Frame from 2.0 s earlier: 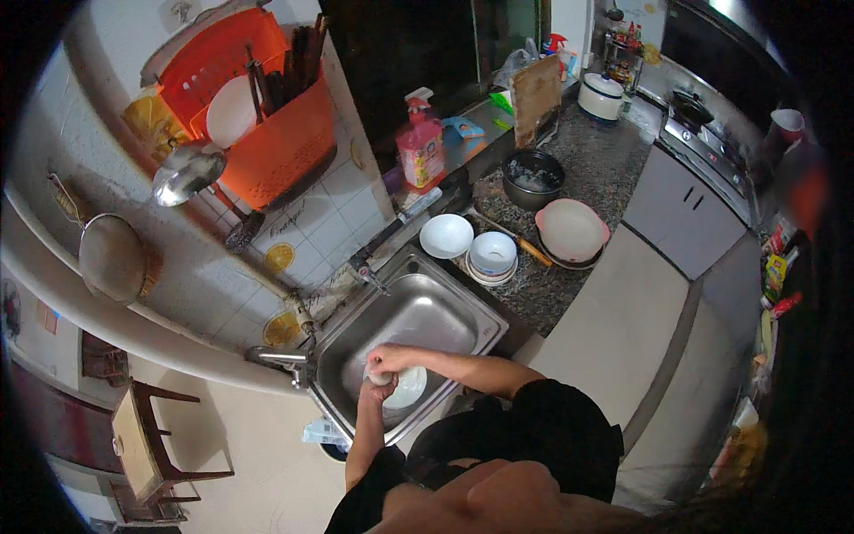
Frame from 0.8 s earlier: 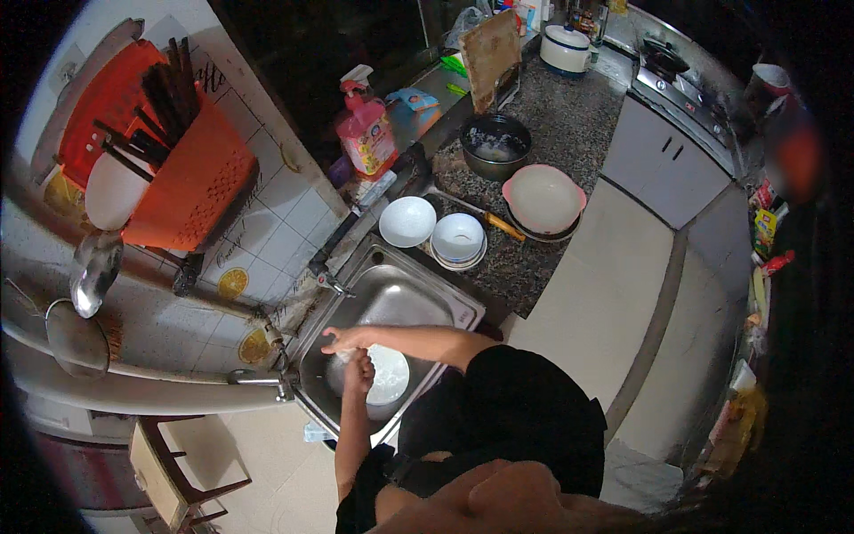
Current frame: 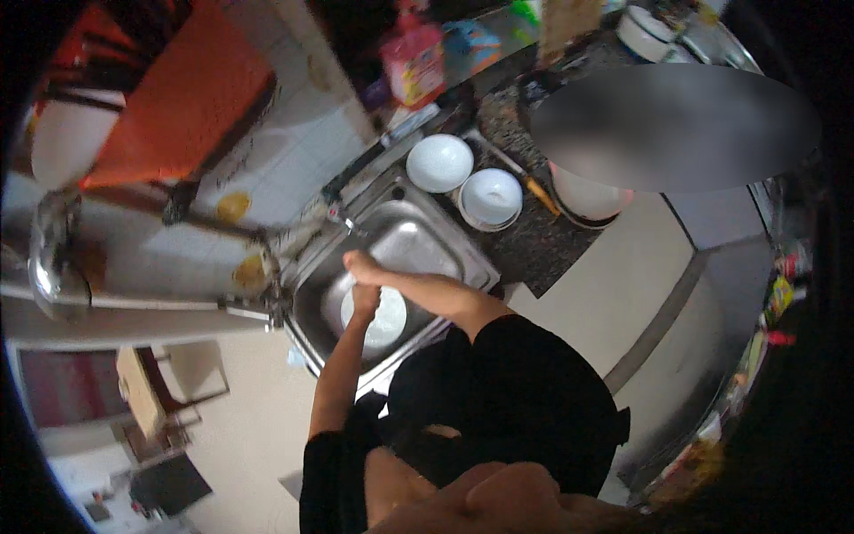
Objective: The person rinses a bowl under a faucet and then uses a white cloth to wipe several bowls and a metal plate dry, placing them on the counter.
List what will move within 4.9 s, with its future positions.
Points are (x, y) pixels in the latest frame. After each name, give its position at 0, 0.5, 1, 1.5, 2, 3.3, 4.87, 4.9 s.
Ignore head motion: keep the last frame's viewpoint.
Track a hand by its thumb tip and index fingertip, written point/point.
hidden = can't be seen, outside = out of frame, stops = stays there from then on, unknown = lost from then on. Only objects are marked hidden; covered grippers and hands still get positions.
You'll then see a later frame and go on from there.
white cloth: (351, 285) (370, 284) (356, 291) (386, 285) (393, 243) (456, 277) (384, 271) (386, 265)
white bowl with teal rim and yellow flowers: (378, 316) (378, 316) (378, 316) (378, 316) (378, 316) (350, 311) (324, 290) (325, 282)
left hand: (378, 280)/(378, 288) (387, 294)/(366, 287) (360, 303)/(353, 292) (388, 300)/(376, 291) (377, 252)/(371, 242) (367, 321)/(364, 317) (282, 309)/(278, 293) (275, 303)/(272, 288)
right hand: (346, 265)/(349, 270) (370, 284)/(371, 273) (354, 280)/(354, 276) (376, 260)/(369, 261) (406, 210)/(404, 210) (465, 260)/(442, 264) (377, 261)/(358, 259) (383, 268)/(365, 261)

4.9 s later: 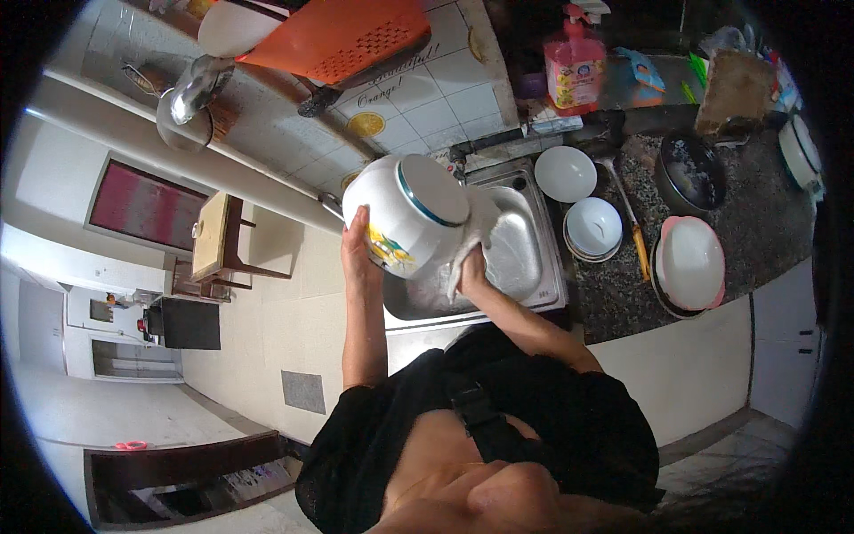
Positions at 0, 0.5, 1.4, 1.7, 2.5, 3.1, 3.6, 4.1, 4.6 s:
white cloth: (472, 235) (423, 197) (424, 156) (487, 245) (473, 208) (484, 221) (416, 249) (519, 208) (634, 351)
white bowl with teal rim and yellow flowers: (406, 214) (387, 195) (420, 234) (414, 214) (397, 226) (402, 232) (414, 227) (472, 251) (606, 339)
left hand: (361, 212)/(366, 201) (411, 218)/(410, 208) (396, 241)/(401, 226) (351, 223)/(359, 202) (333, 247)/(403, 245) (386, 267)/(401, 243) (402, 270)/(408, 237) (435, 277)/(448, 241) (532, 333)/(556, 306)
right hand: (468, 236)/(457, 223) (403, 225)/(422, 165) (409, 171)/(405, 178) (465, 209)/(446, 183) (447, 229)/(449, 204) (491, 217)/(492, 203) (416, 263)/(406, 255) (493, 233)/(485, 224) (672, 339)/(649, 316)

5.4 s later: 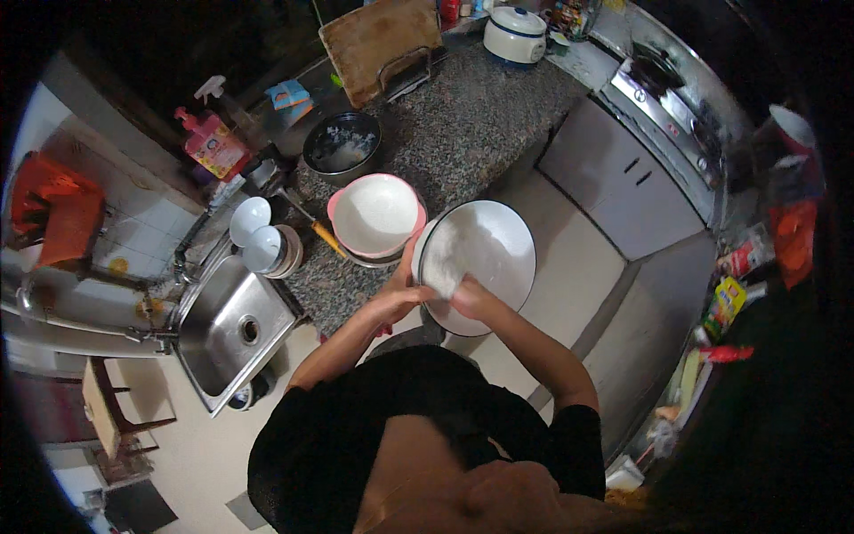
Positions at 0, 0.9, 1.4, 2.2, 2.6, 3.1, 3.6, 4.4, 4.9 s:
white cloth: (444, 259) (569, 134) (557, 111) (487, 115) (475, 161) (471, 181) (411, 203) (215, 307) (214, 336)
white bowl with teal rim and yellow flowers: (478, 267) (475, 134) (477, 115) (468, 125) stops
pink-rimmed bowl with handles: (376, 215) (376, 215) (376, 215) (376, 215) (379, 227) (378, 222) (266, 321) (196, 351) (204, 350)
left hand: (430, 296)/(425, 234) (459, 169)/(451, 159) (466, 152)/(455, 145) (404, 241)/(380, 240) (372, 261)/(355, 269) (374, 255)/(364, 246) (253, 362)/(249, 348) (184, 378)/(178, 371) (201, 386)/(190, 372)
right hand: (435, 279)/(425, 264) (582, 121)/(569, 121) (565, 97)/(552, 97) (495, 100)/(477, 103) (489, 140)/(466, 143) (484, 168)/(461, 163) (429, 175)/(404, 185) (218, 316)/(212, 314) (213, 335)/(201, 338)

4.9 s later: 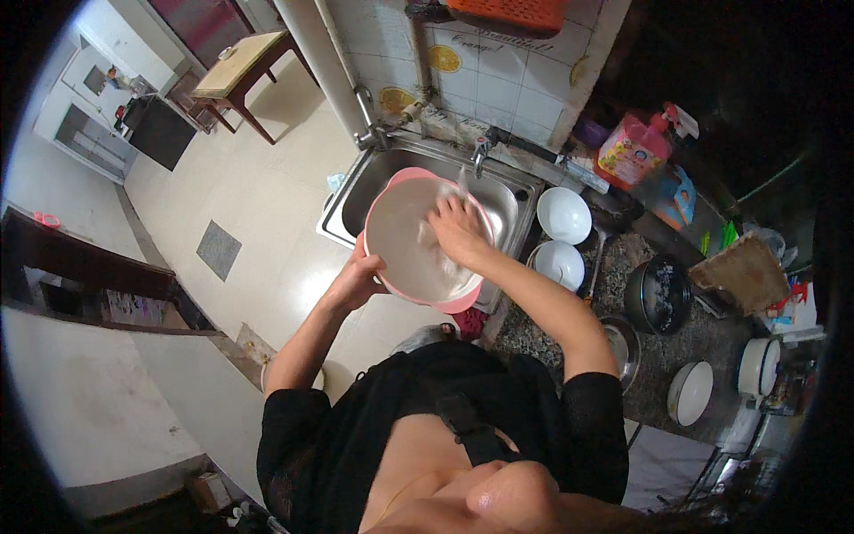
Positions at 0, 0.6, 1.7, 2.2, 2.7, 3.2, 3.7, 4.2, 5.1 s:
white cloth: (438, 234) (371, 213) (420, 279) (517, 168) (475, 213) (406, 212) (446, 220) (483, 229) (456, 156)
pink-rimmed bowl with handles: (423, 240) (428, 252) (421, 241) (408, 251) (415, 234) (449, 296) (426, 281) (413, 214) (403, 222)
left hand: (385, 267)/(383, 226) (384, 272)/(390, 236) (370, 275)/(368, 222) (356, 288)/(362, 247) (361, 274)/(389, 250) (379, 292)/(412, 283) (347, 332)/(383, 278) (343, 208)/(372, 197) (342, 202)/(369, 195)
right hand: (437, 230)/(425, 215) (393, 215)/(382, 200) (421, 297)/(412, 292) (528, 151)/(531, 128) (463, 272)/(474, 209) (512, 282)/(481, 274) (469, 253)/(450, 237) (483, 228)/(463, 219) (467, 182)/(448, 177)

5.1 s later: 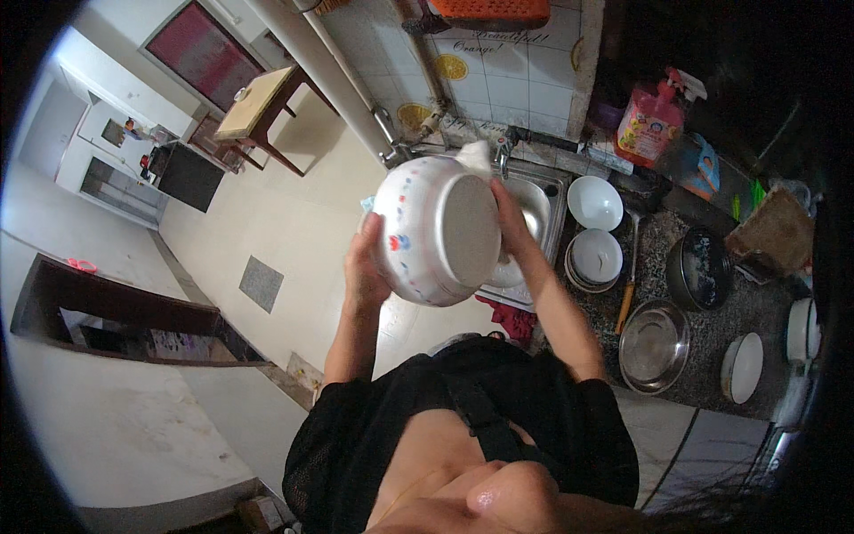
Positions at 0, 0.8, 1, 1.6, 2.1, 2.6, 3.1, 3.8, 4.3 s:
white cloth: (476, 159) (462, 273) (445, 261) (458, 169) (449, 257) (355, 220) (471, 214) hidden hidden
pink-rimmed bowl with handles: (435, 231) (418, 229) (430, 235) (429, 261) (402, 226) (419, 261) (390, 223) (472, 250) (482, 245)
left hand: (372, 216)/(397, 207) (341, 233)/(366, 210) (358, 231)/(387, 215) (369, 254)/(392, 253) (327, 219)/(349, 200) (370, 230)/(388, 222) (322, 241)/(343, 218) (430, 327)/(434, 311) (435, 304)/(448, 279)
right hand: (491, 183)/(472, 182) (456, 293)/(466, 290) (438, 293)/(447, 288) (449, 173)/(435, 185) (438, 274)/(463, 224) (368, 205)/(362, 185) (463, 206)/(434, 209) (504, 231)/(484, 224) (531, 228)/(510, 220)

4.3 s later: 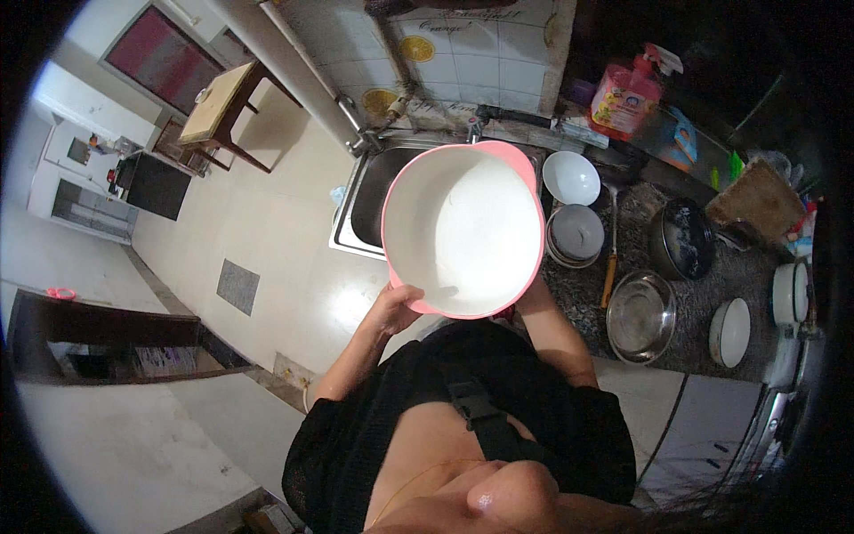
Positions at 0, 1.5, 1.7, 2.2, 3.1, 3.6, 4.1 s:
white cloth: hidden (686, 377) (679, 363) (693, 425) (713, 382) (718, 396) (693, 364)
pink-rimmed bowl with handles: (463, 230) (679, 421) (684, 398) (718, 353) (736, 330) stops
round metal plate: (642, 316) (642, 316) (642, 316) (642, 316) (642, 316) (642, 316) (625, 312)
left hand: (419, 294)/(430, 266) (632, 418)/(642, 378) (639, 399)/(646, 367) (677, 363)/(678, 325) (707, 326)/(703, 303) (662, 331)/(646, 318) (598, 341)/(584, 337)
right hand: (513, 209)/(490, 202) (656, 389)/(654, 379) (664, 373)/(666, 359) (708, 402)/(697, 402) (728, 360)/(722, 353) (727, 387)/(718, 379) (705, 363)/(691, 357)

